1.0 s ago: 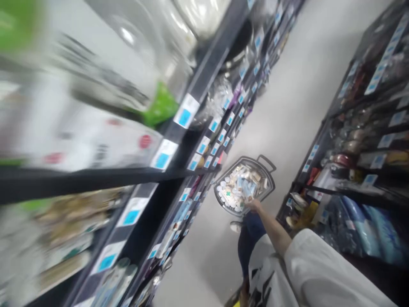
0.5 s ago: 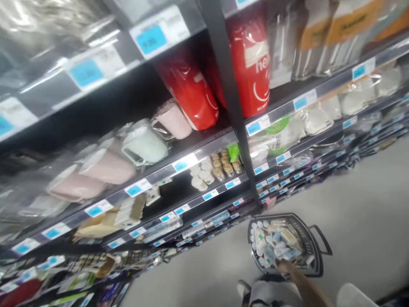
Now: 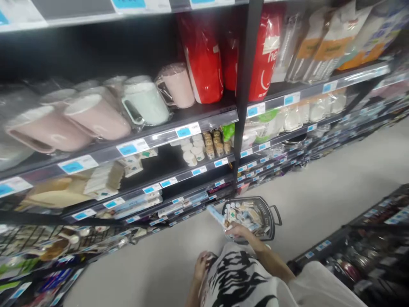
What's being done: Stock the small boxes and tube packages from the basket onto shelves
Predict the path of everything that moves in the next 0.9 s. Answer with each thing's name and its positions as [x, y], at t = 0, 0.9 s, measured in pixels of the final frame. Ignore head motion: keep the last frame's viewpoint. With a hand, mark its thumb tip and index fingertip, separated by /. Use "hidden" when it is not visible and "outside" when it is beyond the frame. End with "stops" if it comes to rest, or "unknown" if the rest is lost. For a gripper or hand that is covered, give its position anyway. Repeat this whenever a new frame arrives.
light blue tube package of food bags: [220, 219] [159, 278]
right hand: [225, 227]/[229, 223] [176, 239]/[181, 240]

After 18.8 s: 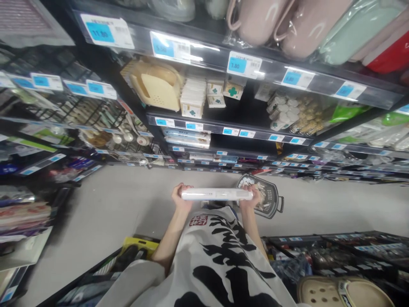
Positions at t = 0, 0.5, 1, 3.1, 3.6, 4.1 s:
light blue tube package of food bags: [217, 195] [209, 189] [201, 188] [193, 107] hidden hidden
right hand: [253, 189]/[253, 190] [235, 186]/[235, 182] [221, 180]/[225, 183] [212, 115]/[213, 114] unknown

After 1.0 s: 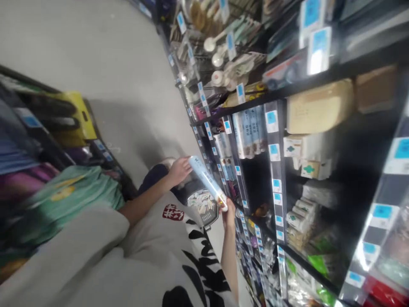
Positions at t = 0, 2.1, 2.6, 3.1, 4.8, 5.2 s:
light blue tube package of food bags: [208, 182] [271, 127] hidden hidden hidden hidden
left hand: [189, 159]/[189, 159] [180, 192]/[180, 194] [173, 195]/[174, 196] [165, 201]/[168, 199] [190, 204]/[189, 204] [190, 196]/[187, 195]
right hand: [227, 199]/[223, 201] [272, 150]/[272, 149] unknown

